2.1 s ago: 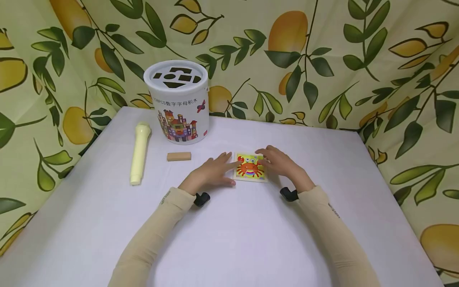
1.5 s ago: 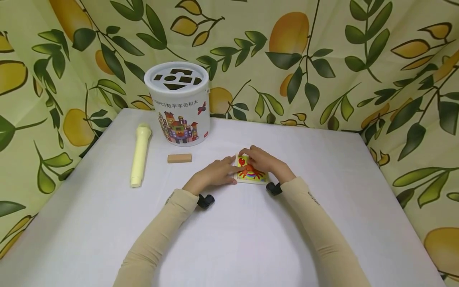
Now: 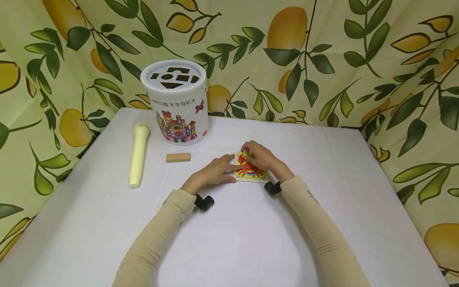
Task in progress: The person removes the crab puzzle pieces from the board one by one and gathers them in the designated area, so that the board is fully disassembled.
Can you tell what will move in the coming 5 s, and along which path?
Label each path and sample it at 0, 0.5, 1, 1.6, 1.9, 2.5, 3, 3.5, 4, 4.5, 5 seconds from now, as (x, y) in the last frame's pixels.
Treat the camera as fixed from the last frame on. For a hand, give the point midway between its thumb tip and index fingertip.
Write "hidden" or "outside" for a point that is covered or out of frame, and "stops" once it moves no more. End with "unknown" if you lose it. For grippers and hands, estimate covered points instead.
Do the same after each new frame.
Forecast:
puzzle corner piece with red crab claw: (242, 159) (251, 154) (275, 160) (275, 159) hidden hidden hidden hidden hidden hidden (275, 159)
puzzle piece with crab eyes: (251, 160) (251, 160) (251, 160) (251, 160) (251, 160) (251, 160) (251, 159) (251, 159) (251, 158) (251, 158) (269, 157)
right hand: (245, 156) (256, 148) (280, 155) (277, 153) (256, 155) (248, 162) (250, 158) (254, 155) (254, 155) (254, 154) (274, 151)

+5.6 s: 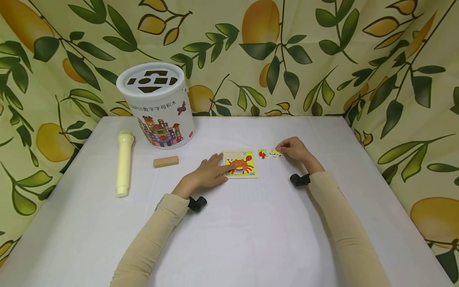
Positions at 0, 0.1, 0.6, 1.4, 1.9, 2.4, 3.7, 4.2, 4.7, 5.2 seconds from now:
puzzle corner piece with claw and blue mark: (249, 157) (249, 157) (249, 157) (248, 156) (250, 155) (286, 149) (292, 154) stops
right hand: (280, 149) (280, 149) (264, 149) (247, 159) (251, 149) (288, 144) (250, 155) (235, 162) stops

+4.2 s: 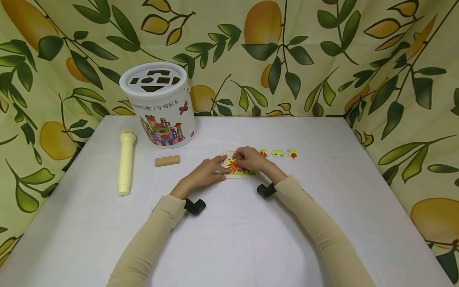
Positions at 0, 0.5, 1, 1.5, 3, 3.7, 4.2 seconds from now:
puzzle edge piece with orange crab legs: (232, 163) (232, 164) (232, 163) (238, 159) (265, 164) hidden hidden
right hand: (236, 162) (236, 162) (236, 160) (242, 157) (270, 160) (243, 157) (243, 157)

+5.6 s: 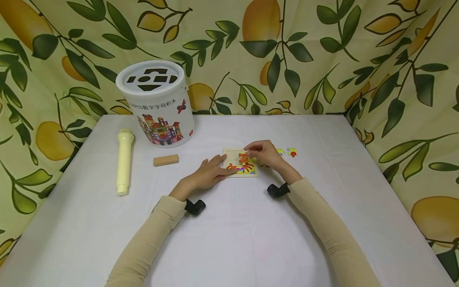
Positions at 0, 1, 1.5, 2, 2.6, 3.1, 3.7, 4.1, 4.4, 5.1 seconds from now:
puzzle piece with orange crab body: (244, 159) (280, 163) stops
yellow puzzle edge piece with crab legs: (251, 163) (251, 163) (251, 163) (251, 163) (249, 162) (249, 161) (249, 162) (260, 158) (287, 159) (295, 163)
right hand: (248, 152) (287, 158) (288, 158) (279, 155) (249, 161) (249, 162) (254, 156) (267, 153) (293, 155) (304, 158)

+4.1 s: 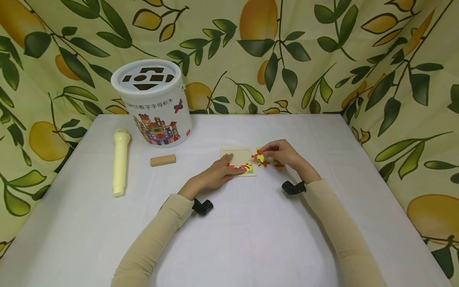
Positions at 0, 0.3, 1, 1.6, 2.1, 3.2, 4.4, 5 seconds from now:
yellow puzzle edge piece with crab legs: (258, 158) (284, 158) (293, 163) stops
puzzle corner piece with striped crab legs: (229, 168) (229, 168) (229, 168) (229, 168) (228, 169) (228, 168) (249, 169) (264, 176)
right hand: (265, 153) (291, 154) (301, 157) (254, 161) (231, 165) (232, 167) (255, 164) (270, 173)

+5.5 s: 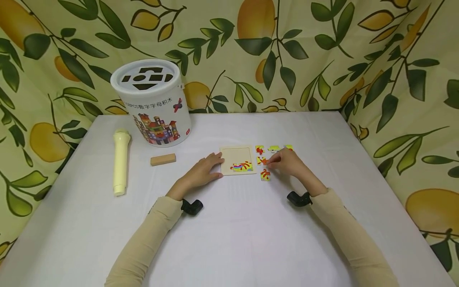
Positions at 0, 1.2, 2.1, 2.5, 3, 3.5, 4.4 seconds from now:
puzzle piece with rainbow crab belly: (237, 168) (237, 167) (237, 168) (244, 166) (278, 173) stops
right hand: (269, 166) (237, 167) (239, 165) (249, 161) (281, 168) (285, 174) (264, 165)

